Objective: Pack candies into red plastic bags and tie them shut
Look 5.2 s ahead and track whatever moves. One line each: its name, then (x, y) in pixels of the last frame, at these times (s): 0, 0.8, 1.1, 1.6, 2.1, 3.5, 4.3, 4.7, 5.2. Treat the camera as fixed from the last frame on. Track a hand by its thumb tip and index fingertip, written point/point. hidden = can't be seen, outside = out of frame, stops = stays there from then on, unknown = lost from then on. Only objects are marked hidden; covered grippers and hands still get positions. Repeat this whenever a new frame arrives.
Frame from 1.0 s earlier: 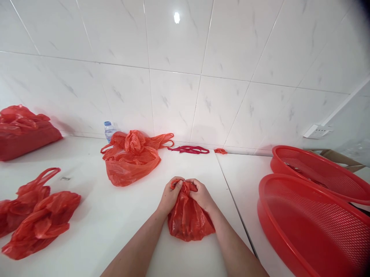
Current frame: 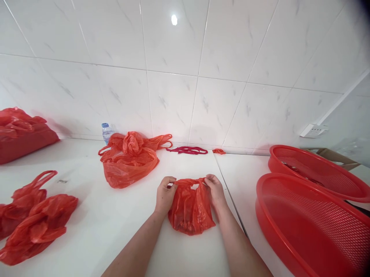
red plastic bag of candies: (190, 206) (190, 191) stops
left hand: (176, 184)/(176, 183) (165, 180)/(165, 180) stops
right hand: (207, 179)/(206, 177) (216, 182)/(215, 177) (216, 180)/(215, 175) (215, 180)/(214, 176) (215, 180)/(213, 176) (213, 182)/(212, 173) (211, 183)/(207, 182) stops

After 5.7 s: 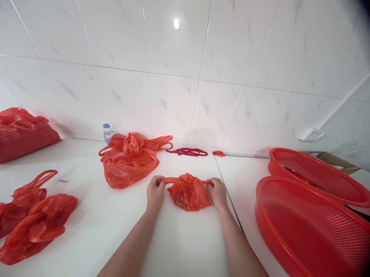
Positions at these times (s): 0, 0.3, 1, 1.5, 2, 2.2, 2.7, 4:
red plastic bag of candies: (190, 192) (190, 192) (190, 192) (189, 193) (190, 194) (182, 191) (192, 199) (28, 213)
left hand: (165, 181)/(165, 180) (165, 181)/(165, 180) (165, 181)/(165, 180) (165, 178)/(170, 175) (165, 179)/(169, 189) (154, 175)/(164, 173) (184, 204)/(187, 196) (66, 219)/(50, 210)
right hand: (210, 185)/(206, 183) (210, 185)/(206, 183) (210, 185)/(206, 183) (209, 183)/(206, 184) (212, 180)/(210, 184) (211, 180)/(211, 175) (212, 182)/(211, 179) (208, 185)/(204, 182)

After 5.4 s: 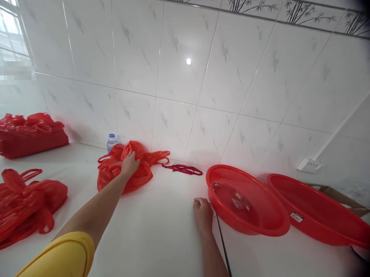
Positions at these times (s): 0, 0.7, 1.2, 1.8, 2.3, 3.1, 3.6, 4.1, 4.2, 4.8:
red plastic bag: (134, 152) (175, 215) (176, 202) (173, 207) (175, 210) (172, 239) (187, 229) (187, 244) (170, 232) (167, 224)
red plastic colander basket: (246, 200) (246, 200) (246, 200) (246, 200) (246, 200) (246, 200) (246, 200) (246, 200) (246, 200) outside
left hand: (142, 159)/(139, 151) (166, 222)/(172, 223) (155, 209)/(153, 201) (157, 210)/(156, 202) (131, 191)/(132, 188) (153, 246)/(162, 237) (156, 221)/(158, 201) (157, 220)/(157, 223) (143, 204)/(144, 207) unknown
right hand: (198, 203)/(194, 201) (185, 209)/(185, 203) (210, 203)/(207, 202) (202, 217)/(208, 206) (185, 227)/(192, 208) (182, 243)/(182, 216) (226, 214)/(225, 201) (236, 235)/(238, 220) (239, 254)/(241, 231) outside/(274, 250)

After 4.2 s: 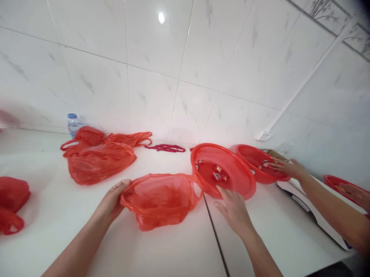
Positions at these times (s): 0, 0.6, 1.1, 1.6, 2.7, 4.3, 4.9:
red plastic bag: (162, 200) (158, 195) (155, 191) (158, 191) (156, 188) (157, 188) (154, 191)
red plastic colander basket: (223, 172) (244, 216) (239, 230) stops
red candy packet: (217, 175) (217, 175) (228, 212) (208, 182) (152, 189) stops
handful of wrapped candies: hidden (233, 250) (233, 250) (233, 250) (229, 251) (234, 186) (160, 186)
right hand: (216, 201)/(217, 187) (238, 216)/(236, 194) (234, 219)/(224, 209) (210, 187)/(199, 181) (231, 255)/(224, 245) (233, 178)/(226, 175) (160, 187)/(155, 179)

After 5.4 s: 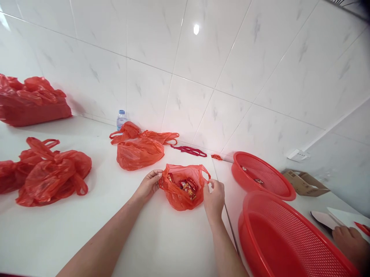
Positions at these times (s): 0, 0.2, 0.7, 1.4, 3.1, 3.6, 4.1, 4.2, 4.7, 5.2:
red plastic bag: (184, 187) (184, 187) (187, 187) (185, 189) (190, 192) (190, 193) (186, 195) (185, 195) (190, 196) (190, 196)
left hand: (162, 175)/(163, 172) (163, 175)/(163, 172) (156, 171)/(156, 167) (169, 182)/(161, 173) unknown
right hand: (208, 183)/(208, 181) (201, 190)/(203, 196) (219, 196)/(218, 201) (208, 188)/(206, 180) (204, 187)/(203, 184) (205, 179)/(201, 180) (190, 179)/(186, 174) (187, 182)/(186, 172) (192, 176)/(190, 177) unknown

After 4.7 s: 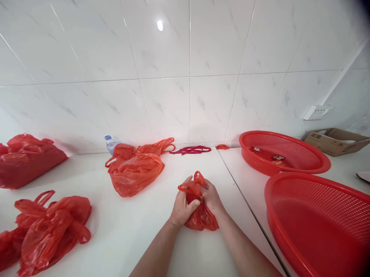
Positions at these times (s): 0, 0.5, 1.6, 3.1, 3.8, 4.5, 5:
red plastic bag: (199, 209) (200, 208) (202, 211) (204, 197) (203, 200) (166, 194) (45, 224)
left hand: (200, 197)/(198, 184) (190, 186)/(195, 182) (194, 200)/(199, 198) (195, 194)/(188, 177) (197, 200)/(199, 185) (154, 195)/(158, 185) (67, 211)/(40, 209)

